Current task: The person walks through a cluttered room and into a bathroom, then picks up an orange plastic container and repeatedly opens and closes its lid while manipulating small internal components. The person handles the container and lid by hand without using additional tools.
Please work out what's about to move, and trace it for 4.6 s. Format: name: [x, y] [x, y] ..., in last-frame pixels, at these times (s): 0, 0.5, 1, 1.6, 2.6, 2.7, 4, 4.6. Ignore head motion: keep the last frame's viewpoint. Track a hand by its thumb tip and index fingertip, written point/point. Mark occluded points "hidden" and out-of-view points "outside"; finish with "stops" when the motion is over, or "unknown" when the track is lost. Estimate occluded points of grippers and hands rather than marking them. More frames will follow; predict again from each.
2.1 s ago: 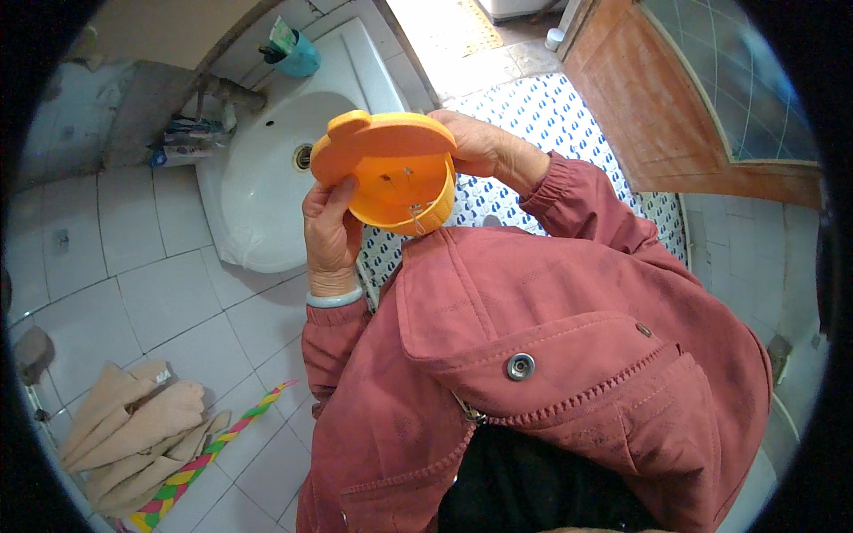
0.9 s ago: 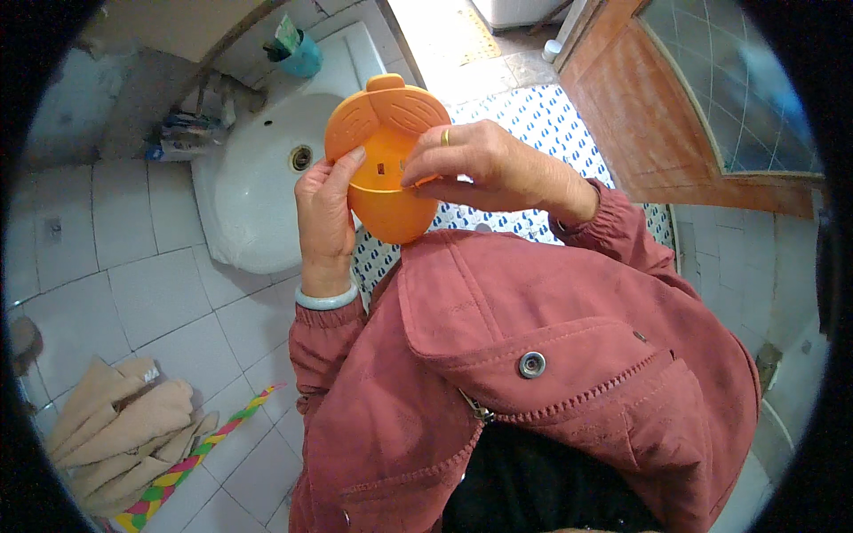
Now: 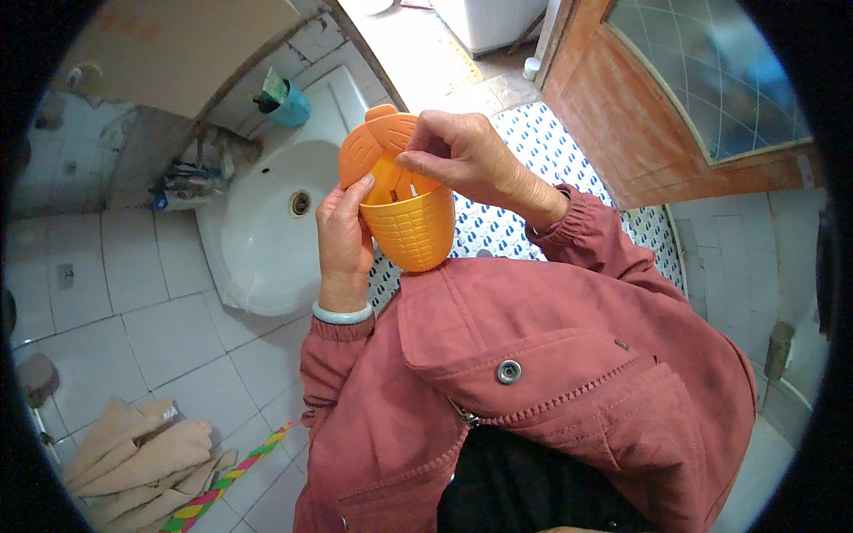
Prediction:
orange plastic basket-shaped holder: [397, 188] [383, 190] [379, 194] [378, 206] [378, 212] [378, 213] [402, 218] [407, 216]
thin metal wire: [404, 179] [388, 193] [414, 223] [417, 239] [410, 242] [407, 245] [430, 278] [414, 270]
left hand: [364, 176]/[371, 160] [352, 182]/[358, 169] [346, 188]/[352, 174] [347, 202]/[352, 184] [347, 211]/[350, 193] [346, 211]/[349, 194] [361, 229]/[361, 199] [367, 220]/[368, 194]
right hand: [405, 158]/[421, 153] [400, 184]/[411, 181] [425, 220]/[424, 209] [429, 235]/[434, 228] [424, 244]/[421, 237] [420, 248]/[415, 241] [391, 182]/[379, 190] [408, 187]/[399, 197]

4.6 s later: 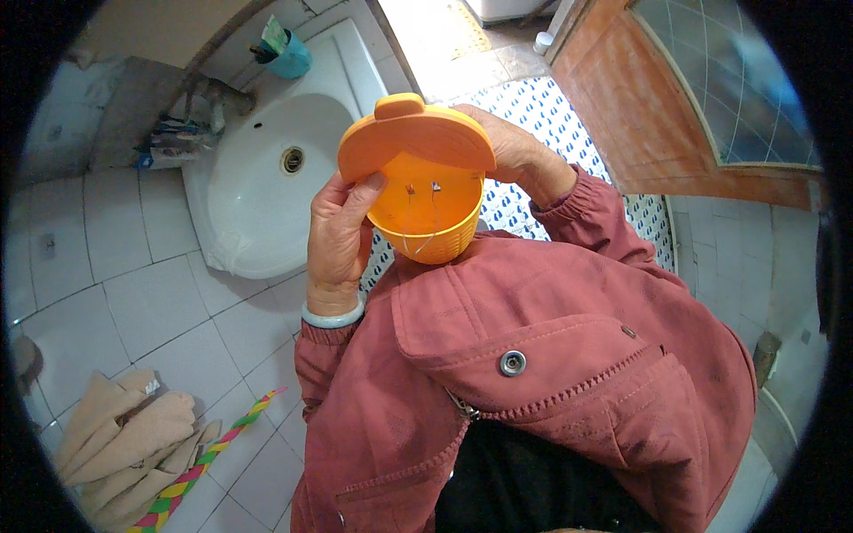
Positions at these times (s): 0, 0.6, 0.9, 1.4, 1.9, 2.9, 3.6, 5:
orange plastic basket-shaped holder: [418, 177] [426, 177] [427, 177] [424, 176] [424, 185] [425, 189] [422, 189] [416, 230]
thin metal wire: [421, 237] [440, 222] [444, 219] [427, 209] [429, 202] [430, 205] [428, 206] [420, 228]
left hand: [373, 179]/[376, 150] [382, 179]/[385, 149] [382, 179]/[385, 149] [382, 181]/[385, 153] [392, 199]/[399, 167] [395, 203]/[398, 177] [392, 204]/[391, 175] [352, 208]/[380, 179]
right hand: [423, 145]/[409, 156] [445, 146]/[410, 152] [443, 147]/[406, 147] [418, 135]/[400, 130] [402, 140]/[388, 129] [399, 124]/[391, 124] [443, 165]/[419, 165] [414, 163]/[415, 190]

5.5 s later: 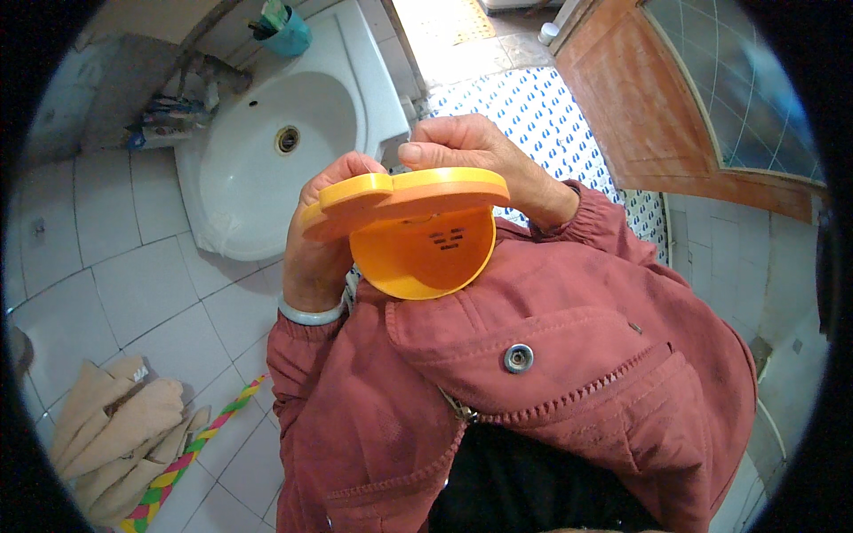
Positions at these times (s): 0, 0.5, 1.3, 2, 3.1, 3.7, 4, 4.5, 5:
orange plastic basket-shaped holder: [414, 227] [396, 231] [403, 184] [407, 170] [405, 151] [390, 143] [392, 145] [395, 143] [368, 139]
thin metal wire: [420, 220] [418, 211] [415, 196] [417, 180] [412, 165] [398, 150] [404, 152] [404, 151] [409, 99]
left hand: [358, 185]/[381, 176] [376, 171]/[400, 154] [343, 169]/[362, 127] [319, 161]/[375, 151] [379, 167]/[389, 141] [366, 162]/[371, 135] [367, 162]/[364, 133] [374, 163]/[371, 139] [354, 156]/[353, 138]
right hand: [409, 152]/[415, 179] [389, 164]/[387, 151] [391, 151]/[383, 138] [418, 115]/[420, 126] [440, 89]/[423, 95] [442, 80]/[421, 95] [417, 92]/[399, 101] [418, 82]/[407, 94] [427, 100]/[417, 91]

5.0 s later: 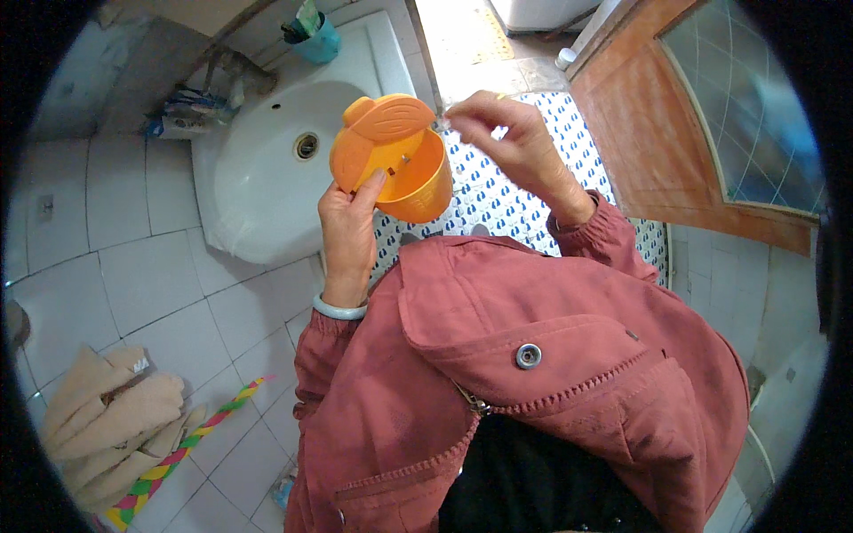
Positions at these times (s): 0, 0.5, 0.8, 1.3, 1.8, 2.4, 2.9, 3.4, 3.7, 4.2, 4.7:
orange plastic basket-shaped holder: [395, 157] [414, 162] [415, 160] [419, 151] [384, 140] [396, 138] [411, 121] [416, 103] [392, 102] [417, 49] [449, 51]
thin metal wire: [439, 123] hidden hidden hidden [481, 88] [498, 83] [494, 80] [499, 68] [509, 51] [559, 26] [576, 20]
left hand: [380, 172]/[379, 154] [407, 165]/[408, 156] [409, 164]/[410, 157] [410, 152]/[407, 142] [370, 149]/[365, 136] [368, 147]/[364, 120] [380, 132]/[378, 103] [388, 110]/[384, 84] [366, 109]/[362, 88] [387, 51]/[388, 33] [419, 47]/[423, 28]
right hand: [456, 125]/[446, 116] [437, 178]/[432, 176] [428, 177]/[429, 174] [435, 168]/[437, 164] [520, 84]/[512, 77] [555, 48]/[548, 55] [553, 46]/[550, 54] [545, 35]/[534, 42] [559, 23]/[549, 29] [612, 18]/[597, 21] [636, 20]/[631, 26]

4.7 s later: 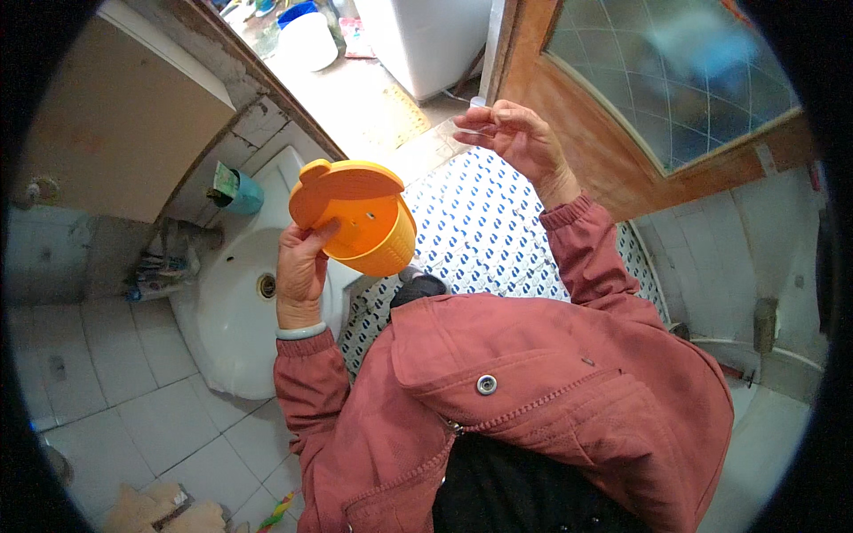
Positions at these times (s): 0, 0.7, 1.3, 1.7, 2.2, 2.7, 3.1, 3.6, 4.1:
orange plastic basket-shaped holder: [356, 216] [466, 205] [441, 250] [447, 252] [467, 337] [451, 393] [450, 398] [450, 404] [437, 413]
thin metal wire: [450, 140] hidden hidden hidden [449, 286] [428, 348] [419, 365] [410, 376] [402, 335]
left hand: [331, 223]/[328, 200] [445, 219]/[439, 196] [421, 267]/[412, 241] [426, 267]/[418, 241] [447, 354]/[444, 343] [438, 410]/[441, 411] unknown
right hand: [504, 109]/[500, 120] [468, 140]/[469, 150] [440, 195]/[446, 200] [450, 204]/[441, 214] [462, 233]/[453, 241] [422, 304]/[432, 309] [404, 324]/[419, 329] [398, 366]/[419, 357] [448, 334]/[439, 323]

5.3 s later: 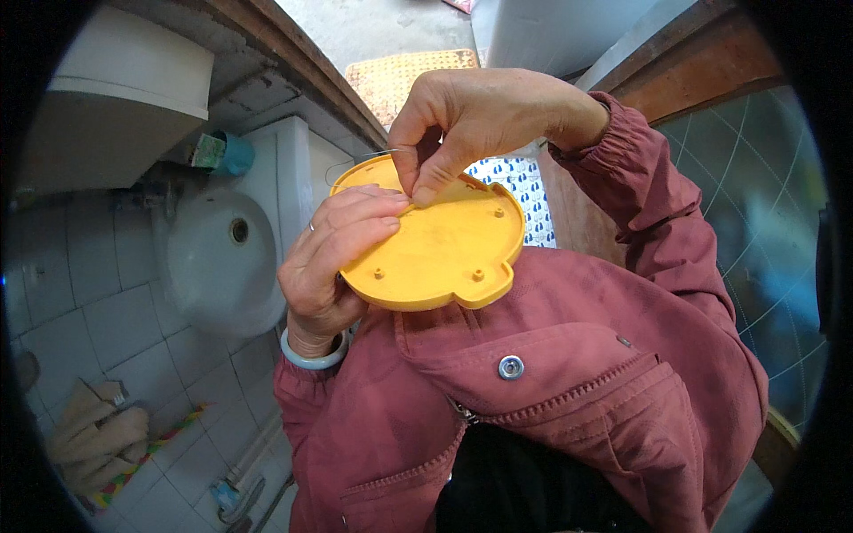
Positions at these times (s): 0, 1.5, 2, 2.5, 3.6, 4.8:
orange plastic basket-shaped holder: [432, 235] [416, 141] [410, 120] [436, 110] [415, 86] [411, 93]
thin metal wire: [396, 152] [421, 163] [421, 131] [389, 103] [454, 118] [437, 127]
left hand: [403, 251]/[395, 218] [393, 150]/[389, 130] [397, 130]/[390, 123] [419, 126]/[414, 112] [398, 101]/[386, 98] [394, 98]/[383, 101]
right hand: [422, 209]/[418, 194] [455, 95]/[445, 106] [444, 135]/[449, 127] [430, 131]/[440, 132] [470, 134]/[472, 142] [443, 132]/[455, 149]

